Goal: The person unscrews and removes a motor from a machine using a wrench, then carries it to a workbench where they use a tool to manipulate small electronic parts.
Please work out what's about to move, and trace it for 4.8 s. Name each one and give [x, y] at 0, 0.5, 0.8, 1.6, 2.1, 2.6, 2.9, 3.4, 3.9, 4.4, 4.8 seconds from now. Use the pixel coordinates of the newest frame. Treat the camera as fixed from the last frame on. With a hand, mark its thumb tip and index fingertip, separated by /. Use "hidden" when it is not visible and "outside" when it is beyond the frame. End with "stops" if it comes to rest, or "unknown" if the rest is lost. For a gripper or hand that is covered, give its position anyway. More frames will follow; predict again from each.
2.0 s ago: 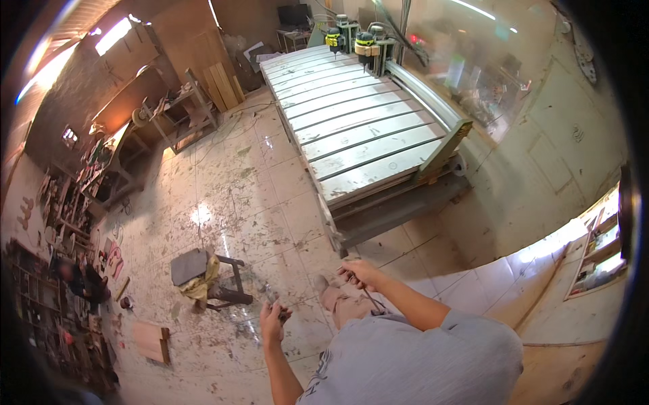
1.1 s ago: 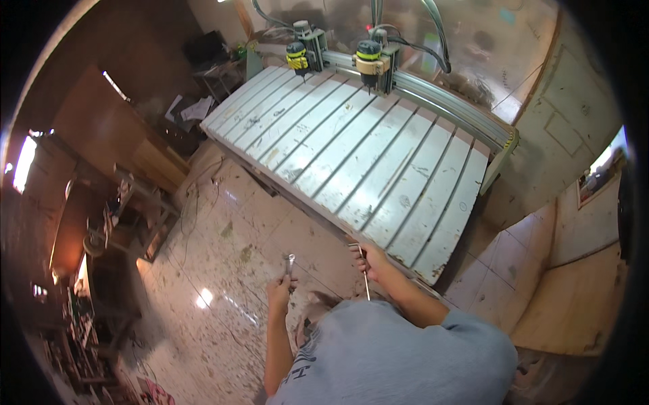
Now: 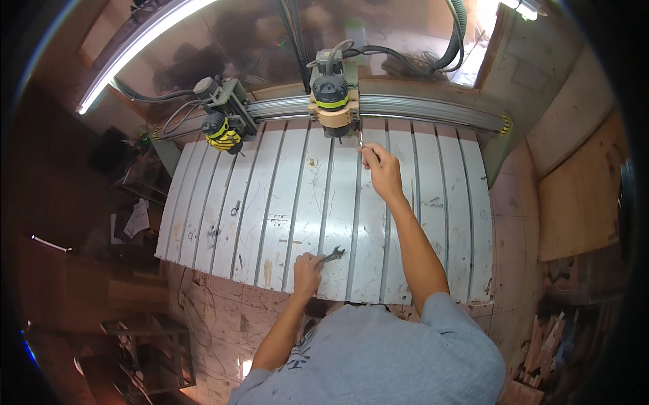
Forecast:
long L-shaped hex key: [362, 147] [373, 133] [374, 131] [359, 135] [357, 132] [347, 148] [334, 146] [357, 132] [389, 140] [394, 131] [401, 133]
right hand: [365, 150]/[360, 150] [371, 135]/[368, 137] [373, 134]/[370, 137] [357, 133]/[352, 137] [357, 134]/[357, 134] [356, 132]/[348, 137] [354, 130]/[346, 133] [359, 132]/[355, 136] [365, 134]/[366, 133] [373, 133]/[370, 131] [373, 133]/[371, 133]

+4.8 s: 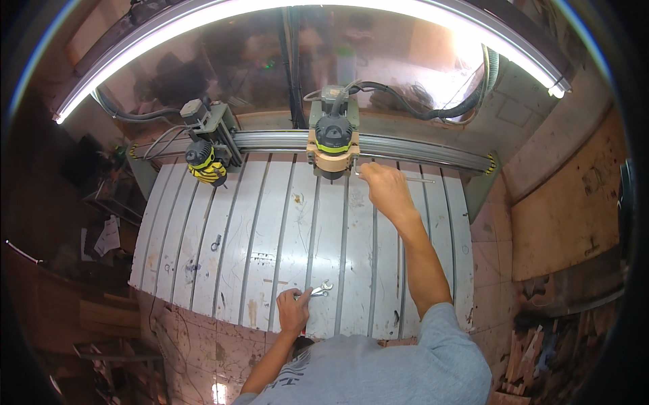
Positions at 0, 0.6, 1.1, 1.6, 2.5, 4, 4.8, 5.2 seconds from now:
long L-shaped hex key: [396, 178] [366, 169] [364, 170] [367, 171] hidden [338, 195] [308, 174] [317, 165]
left hand: [306, 300]/[310, 290] [307, 301]/[312, 289] [274, 254]/[267, 253] [201, 150]/[189, 153] [243, 180]/[228, 174] [284, 250]/[280, 241] [277, 197]/[268, 182] [303, 155]/[305, 154]
right hand: [368, 177]/[367, 177] [370, 171]/[372, 170] [367, 173]/[366, 174] [364, 176]/[373, 180] [350, 136]/[355, 130] [343, 179]/[343, 188] [348, 175]/[334, 174] [352, 173]/[339, 171]

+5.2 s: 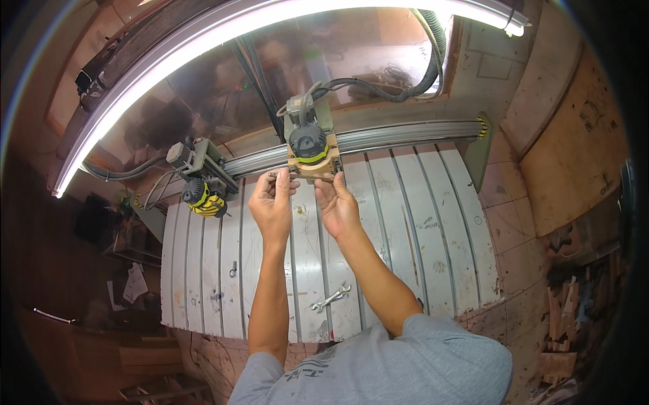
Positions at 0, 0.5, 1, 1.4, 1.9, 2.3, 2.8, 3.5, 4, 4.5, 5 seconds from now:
long L-shaped hex key: [303, 177] [302, 171] [301, 178] [332, 193] [342, 168] [333, 194] [344, 181] [285, 207] [266, 187] [285, 178] [267, 185]
left hand: [284, 172]/[288, 170] [282, 163]/[286, 166] [273, 172]/[276, 175] [320, 214]/[322, 218] [299, 233]/[301, 232] [278, 234]/[280, 231] [305, 224]/[307, 221] [277, 215]/[275, 212] [252, 190]/[256, 187] [265, 176]/[267, 176] [253, 189]/[254, 185]
right hand: [341, 175]/[328, 176] [340, 171]/[323, 176] [330, 171]/[321, 180] [322, 199]/[325, 202] [350, 167]/[343, 149] [319, 212]/[320, 206] [337, 185]/[346, 190] [305, 185]/[293, 195] [297, 178]/[284, 185] [300, 175]/[288, 179] [295, 174]/[288, 181]

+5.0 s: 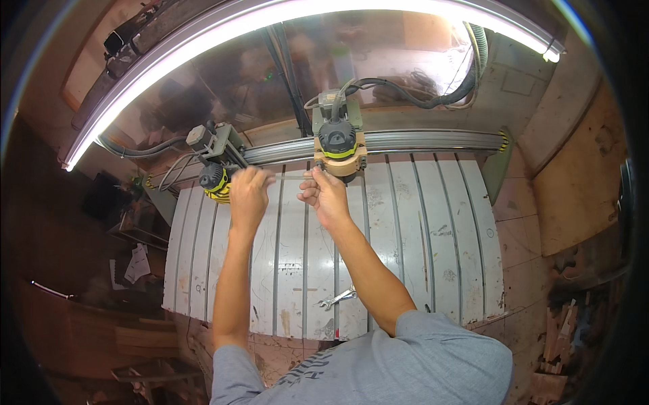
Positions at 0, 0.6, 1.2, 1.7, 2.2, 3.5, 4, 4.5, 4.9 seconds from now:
long L-shaped hex key: [285, 178] [350, 175] [286, 191] [310, 192] [320, 190] [345, 190] [303, 188] [344, 194] [325, 199]
left hand: [271, 181]/[272, 178] [314, 175]/[322, 181] [300, 226]/[303, 221] [303, 183]/[305, 187] [318, 183]/[316, 186] [317, 171]/[314, 176] [292, 206]/[299, 204] [281, 213]/[284, 213] [346, 155]/[309, 127]
right hand: [314, 170]/[306, 176] [352, 180]/[350, 169] [302, 200]/[305, 194] [308, 185]/[314, 187] [322, 196]/[327, 197] [358, 195]/[362, 198] [279, 202]/[281, 203] [356, 196]/[365, 189] [314, 207]/[321, 191]

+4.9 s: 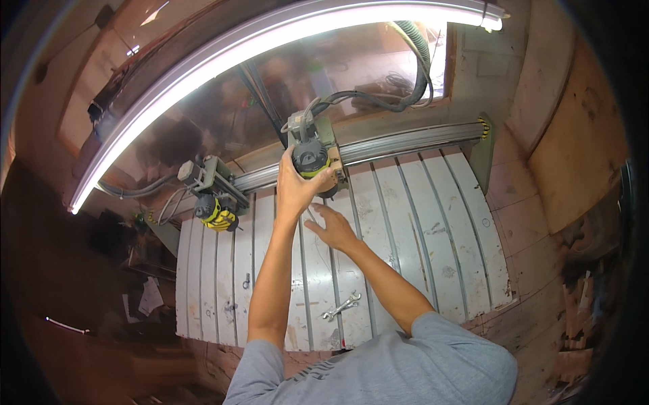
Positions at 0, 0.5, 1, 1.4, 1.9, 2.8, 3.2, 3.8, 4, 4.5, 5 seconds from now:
long L-shaped hex key: [313, 215] [339, 202] [328, 194] [339, 186] [331, 192] [333, 193] [346, 275] [337, 277] stops
black router motor with lime-green band: [311, 162] [311, 162] [311, 162] [311, 162] [311, 162] [311, 162] [311, 162] [314, 162] [316, 159] [313, 152] [310, 148]
left hand: [327, 170]/[291, 148] [333, 168]/[299, 148] [287, 168]/[289, 163] [331, 173]/[298, 148] [334, 171]/[301, 151] [303, 198]/[311, 207] [320, 275]/[322, 285] [331, 185]/[294, 163] [335, 181]/[297, 160] [337, 186]/[296, 160] [339, 185]/[295, 159]
right hand: [307, 223]/[313, 207] [322, 208]/[331, 207] [326, 200]/[334, 197] [328, 198]/[334, 194] [330, 197]/[337, 195] [330, 201]/[335, 195] [366, 265]/[369, 265] [306, 177]/[326, 146] [308, 174]/[326, 146] [300, 161]/[323, 136] [300, 155]/[322, 130]

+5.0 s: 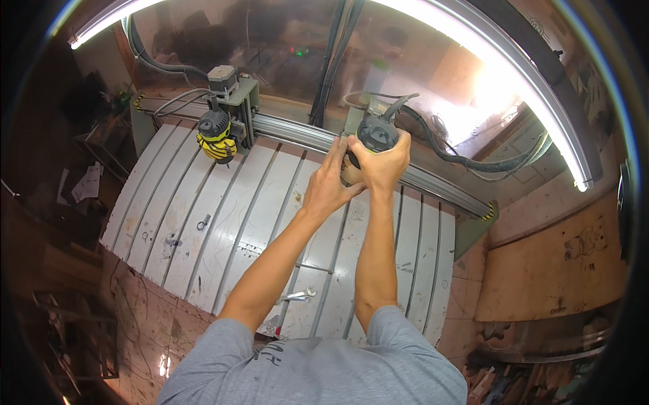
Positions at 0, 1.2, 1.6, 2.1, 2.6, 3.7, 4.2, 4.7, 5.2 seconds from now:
long L-shaped hex key: [305, 266] [305, 266] [305, 266] [305, 266] [305, 266] [305, 266] [305, 266] [300, 266] [258, 272]
black router motor with lime-green band: [374, 141] [379, 135] [379, 134] [387, 131] [473, 171] [345, 291] [336, 268] [336, 265] [331, 255]
left hand: [366, 187]/[344, 137] [367, 189]/[345, 139] [366, 189]/[345, 140] [367, 190]/[346, 141] [336, 196]/[315, 154] [316, 172]/[311, 175] [269, 229]/[266, 229] [283, 265]/[283, 256] [233, 273]/[232, 270]
right hand: [356, 138]/[390, 131] [361, 130]/[391, 116] [363, 124]/[399, 119] [379, 122]/[400, 104] [480, 167]/[485, 126] [322, 299]/[327, 273] [315, 277]/[317, 252] [337, 274]/[336, 253] [332, 265]/[332, 241]

